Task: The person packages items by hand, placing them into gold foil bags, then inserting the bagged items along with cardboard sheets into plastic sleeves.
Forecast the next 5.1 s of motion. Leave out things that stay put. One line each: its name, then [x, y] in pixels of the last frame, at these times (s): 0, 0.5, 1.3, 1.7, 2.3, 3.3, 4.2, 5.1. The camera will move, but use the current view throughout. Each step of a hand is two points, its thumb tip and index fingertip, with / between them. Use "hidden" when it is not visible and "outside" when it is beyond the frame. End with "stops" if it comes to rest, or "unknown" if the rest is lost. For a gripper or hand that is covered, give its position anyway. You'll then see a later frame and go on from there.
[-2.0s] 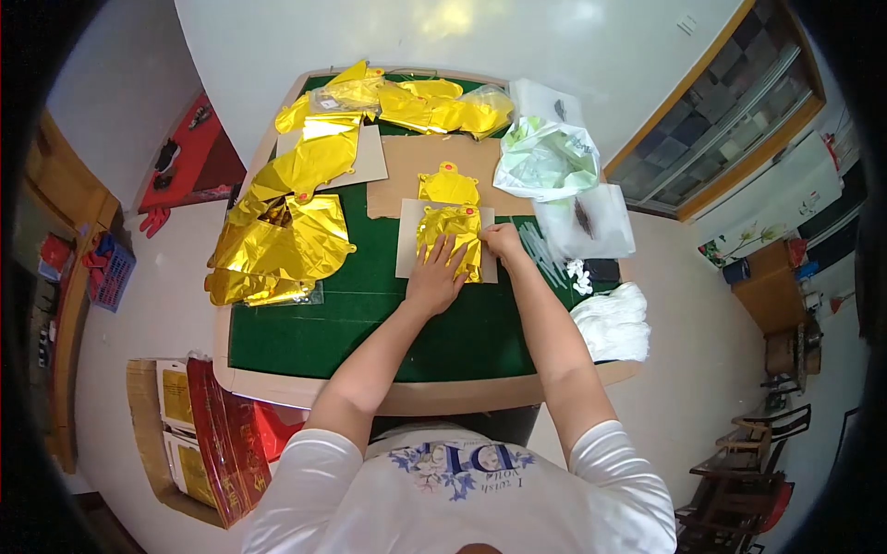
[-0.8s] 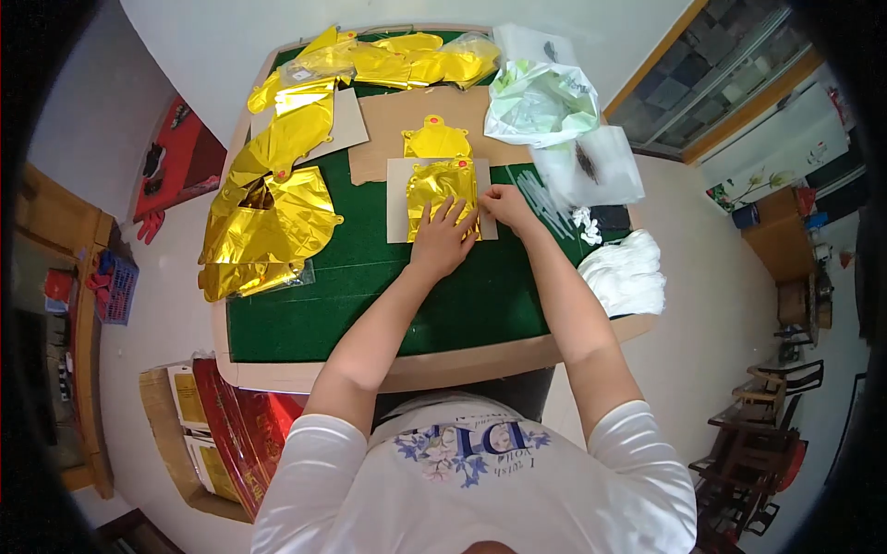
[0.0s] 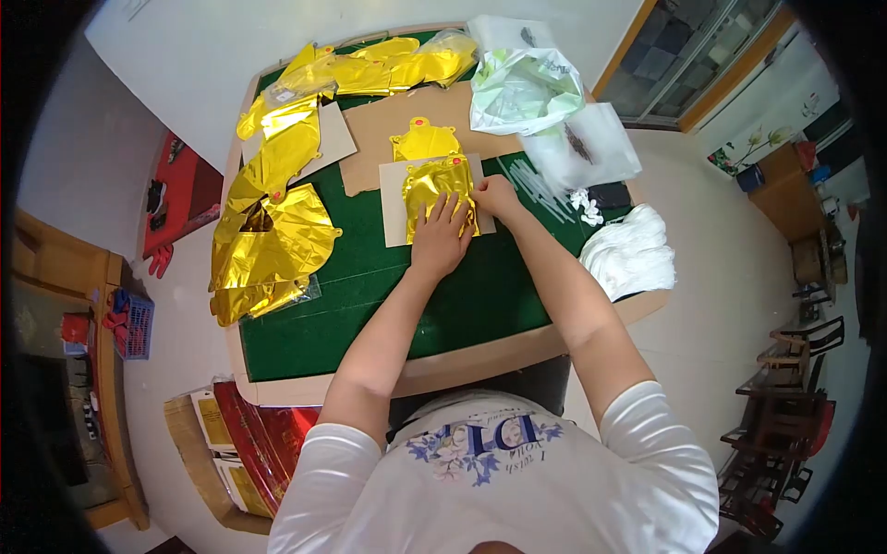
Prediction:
right hand: [467, 196]/[477, 197] [482, 216]/[490, 210] [467, 195]/[479, 196] [467, 190]/[476, 193] [463, 186]/[469, 191] [469, 204]/[481, 210] [467, 195]/[474, 201] [470, 173]/[476, 176]

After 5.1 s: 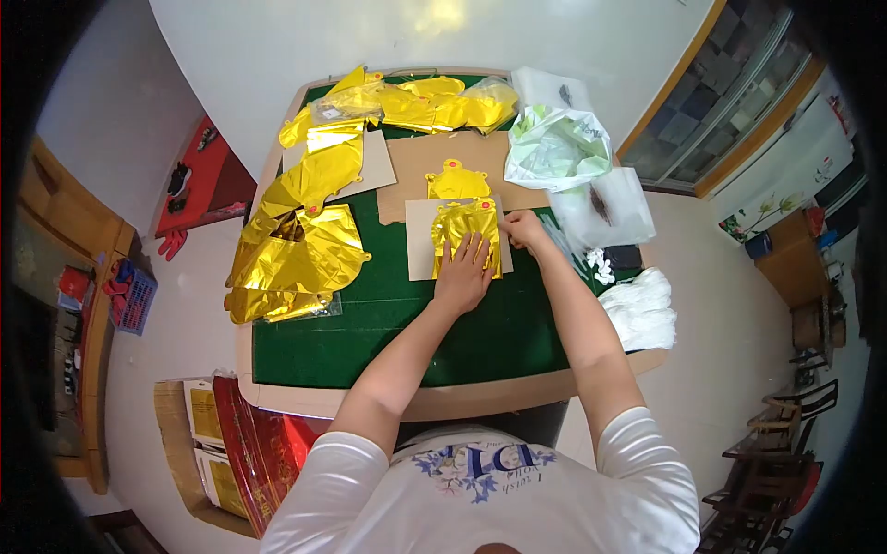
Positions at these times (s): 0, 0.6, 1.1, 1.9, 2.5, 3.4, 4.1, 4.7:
folded gold foil balloon: [464, 223] [450, 219] [463, 219] [461, 218] [462, 219] [463, 236] [460, 250] [459, 251]
cardboard sheet with hang hole: [457, 237] [522, 255] [510, 338] stops
left hand: [491, 269]/[485, 240] [491, 271]/[487, 242] [492, 270]/[485, 241] [491, 269]/[483, 238] [492, 269]/[484, 241] [488, 289]/[482, 258] [476, 298]/[481, 270] [475, 301]/[479, 275]
right hand: [498, 221]/[503, 225] [565, 231]/[565, 232] [521, 253]/[523, 257] [492, 240]/[496, 244] [511, 239]/[514, 238] [494, 290]/[502, 298] [495, 307]/[501, 315] [534, 302]/[547, 287]

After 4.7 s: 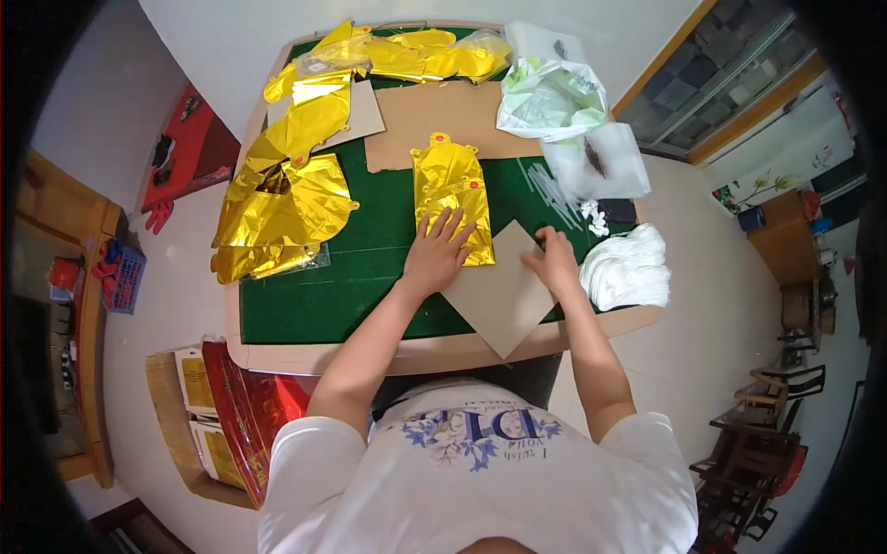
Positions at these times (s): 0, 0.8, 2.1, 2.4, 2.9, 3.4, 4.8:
folded gold foil balloon: [450, 198] [453, 217] [453, 221] [453, 219] [453, 227] stops
cardboard sheet with hang hole: [504, 288] [450, 158] stops
left hand: [467, 248]/[471, 222] [469, 249]/[471, 222] [469, 249]/[472, 223] [469, 250]/[471, 223] [403, 213]/[419, 189] [407, 209]/[420, 190] [405, 214]/[428, 196]
right hand: [528, 251]/[541, 236] [492, 156]/[499, 144] [487, 202]/[474, 185] [488, 201]/[474, 182] [488, 200]/[473, 183] [493, 199]/[476, 183] [501, 210]/[484, 189]

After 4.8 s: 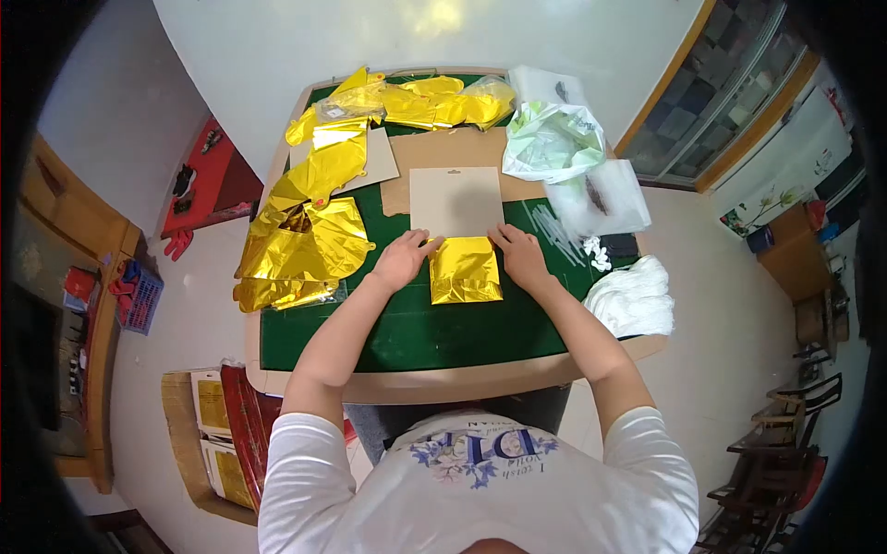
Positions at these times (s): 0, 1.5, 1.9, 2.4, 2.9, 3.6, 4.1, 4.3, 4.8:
left hand: [418, 255]/[439, 238] [422, 256]/[442, 242] [421, 253]/[435, 236] [426, 265]/[433, 233] [426, 265]/[434, 229] [411, 229]/[393, 211] [410, 243]/[416, 220] [418, 257]/[440, 240] [426, 269]/[436, 245]
right hand: [507, 250]/[491, 231] [494, 270]/[485, 241] [489, 251]/[477, 236] stops

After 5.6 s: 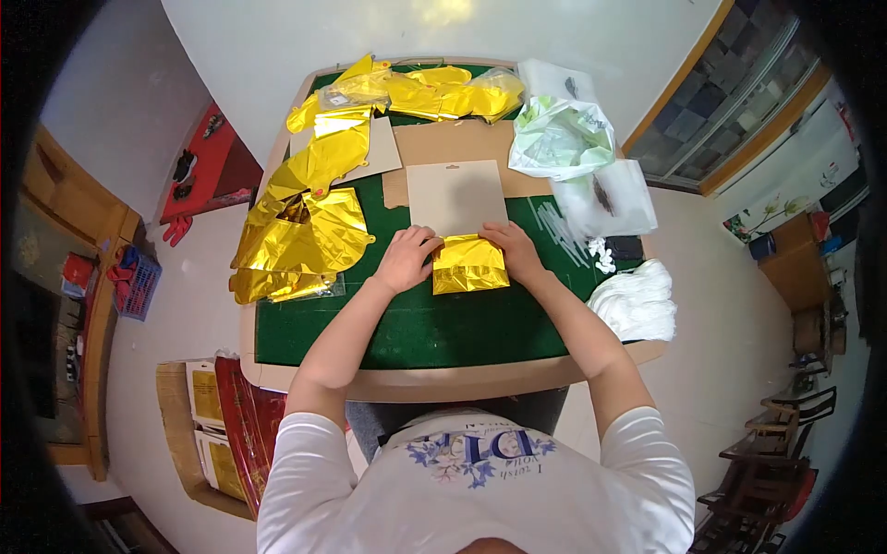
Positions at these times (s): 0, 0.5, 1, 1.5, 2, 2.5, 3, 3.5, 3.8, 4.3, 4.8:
folded gold foil balloon: [468, 263] [467, 261] [460, 224] [459, 202] stops
left hand: [430, 261]/[442, 240] [431, 245]/[438, 239] [425, 239]/[430, 227] [435, 227]/[426, 226] [434, 224]/[424, 225] [432, 222]/[426, 225] [429, 213]/[424, 216] [425, 199]/[419, 200] [447, 220]/[443, 205] [445, 244]/[448, 230] [443, 239]/[443, 238]
right hand: [490, 246]/[482, 233] [492, 239]/[489, 229] [490, 229]/[491, 218] [487, 224]/[495, 211] [490, 215]/[497, 213] [488, 216]/[495, 217] [491, 217]/[495, 209] [490, 217]/[495, 209] [492, 218]/[495, 210] [493, 217]/[496, 207] [502, 246]/[489, 227]

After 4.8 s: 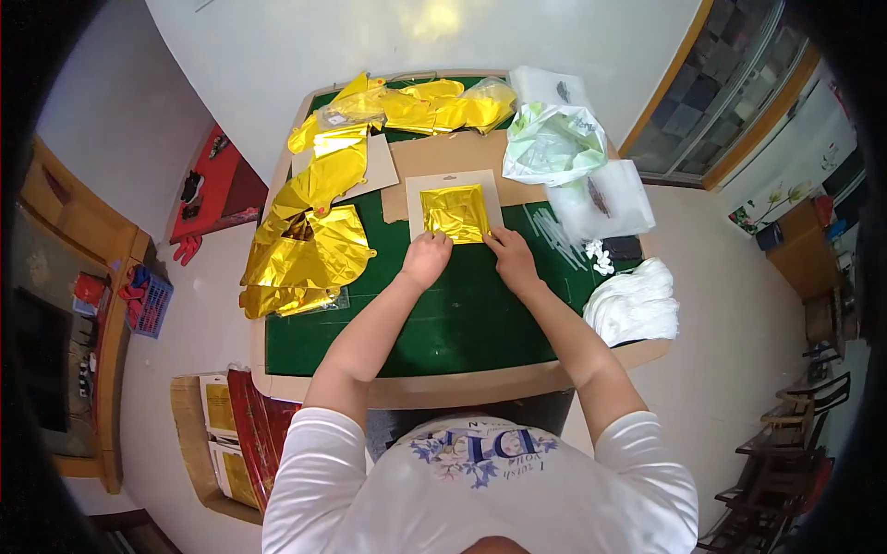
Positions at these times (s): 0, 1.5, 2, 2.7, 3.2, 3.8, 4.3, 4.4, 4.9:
folded gold foil balloon: [455, 215] [456, 215] [457, 215] [458, 216] [467, 250] [474, 289] stops
cardboard sheet with hang hole: [453, 208] [453, 209] [451, 209] [453, 209] [463, 242] [465, 281] stops
left hand: [442, 250]/[441, 249] [478, 265]/[477, 242] unknown
right hand: [499, 254]/[486, 236] [497, 221]/[503, 218] [496, 226]/[502, 225] [502, 258]/[492, 245] [514, 290]/[504, 281] [524, 324]/[515, 317] [525, 323]/[515, 317] [525, 321]/[516, 315] [482, 273]/[483, 252]

